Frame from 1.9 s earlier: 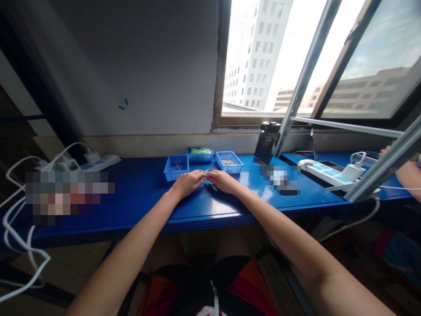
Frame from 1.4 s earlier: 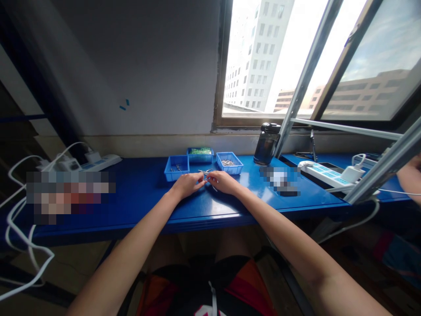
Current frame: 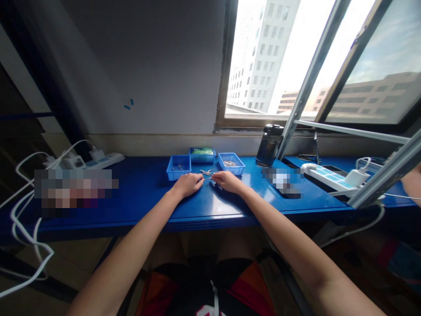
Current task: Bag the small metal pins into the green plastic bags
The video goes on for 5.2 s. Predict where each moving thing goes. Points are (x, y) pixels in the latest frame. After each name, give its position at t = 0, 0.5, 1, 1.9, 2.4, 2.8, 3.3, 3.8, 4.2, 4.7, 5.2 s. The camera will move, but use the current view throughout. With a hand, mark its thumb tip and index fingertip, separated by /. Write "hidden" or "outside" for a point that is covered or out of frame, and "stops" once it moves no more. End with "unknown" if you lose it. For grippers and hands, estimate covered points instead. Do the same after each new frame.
left hand: (204, 181)/(203, 183) (202, 182)/(202, 184) (204, 179)/(202, 181) (207, 180)/(208, 178) (206, 181)/(211, 175) (207, 183)/(211, 178) (205, 180)/(204, 181) (206, 181)/(204, 183) (204, 178)/(203, 179) (206, 182)/(210, 180) (207, 183)/(211, 180)

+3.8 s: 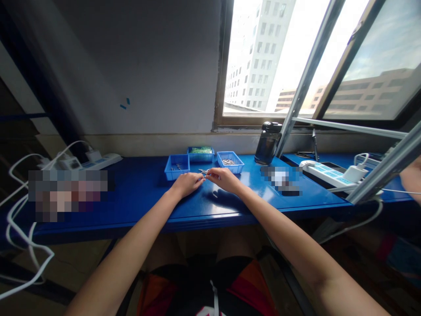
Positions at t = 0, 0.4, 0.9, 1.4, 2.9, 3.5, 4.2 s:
right hand: (207, 178)/(207, 178) (211, 177)/(210, 178) (210, 180)/(209, 180) (211, 181)/(209, 182) (211, 177)/(210, 177) (212, 181)/(207, 179) (218, 168)/(216, 160)

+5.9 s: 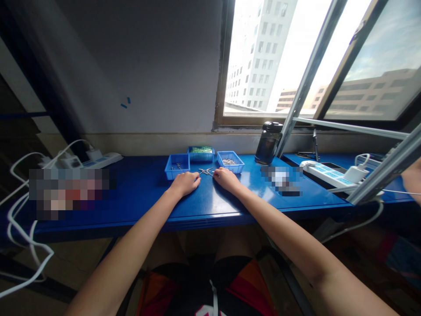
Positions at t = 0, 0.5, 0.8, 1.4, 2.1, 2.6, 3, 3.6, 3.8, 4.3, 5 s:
small metal pin: hidden (214, 173) (214, 173) (208, 175) stops
right hand: (215, 175)/(214, 177) (215, 174)/(216, 177) (215, 173)/(216, 174) (209, 179)/(209, 179) (209, 180)/(209, 180) (208, 182)/(206, 181) (206, 181)/(206, 178) (210, 176)/(209, 177) stops

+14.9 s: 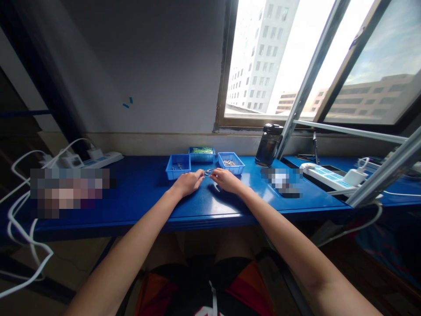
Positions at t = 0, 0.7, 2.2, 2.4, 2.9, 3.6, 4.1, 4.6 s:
right hand: (211, 177)/(210, 179) (211, 177)/(210, 174) (220, 172)/(220, 159) (219, 172)/(215, 165) (217, 177)/(211, 174) (213, 177)/(208, 176) (209, 178)/(210, 178) (210, 181)/(209, 182)

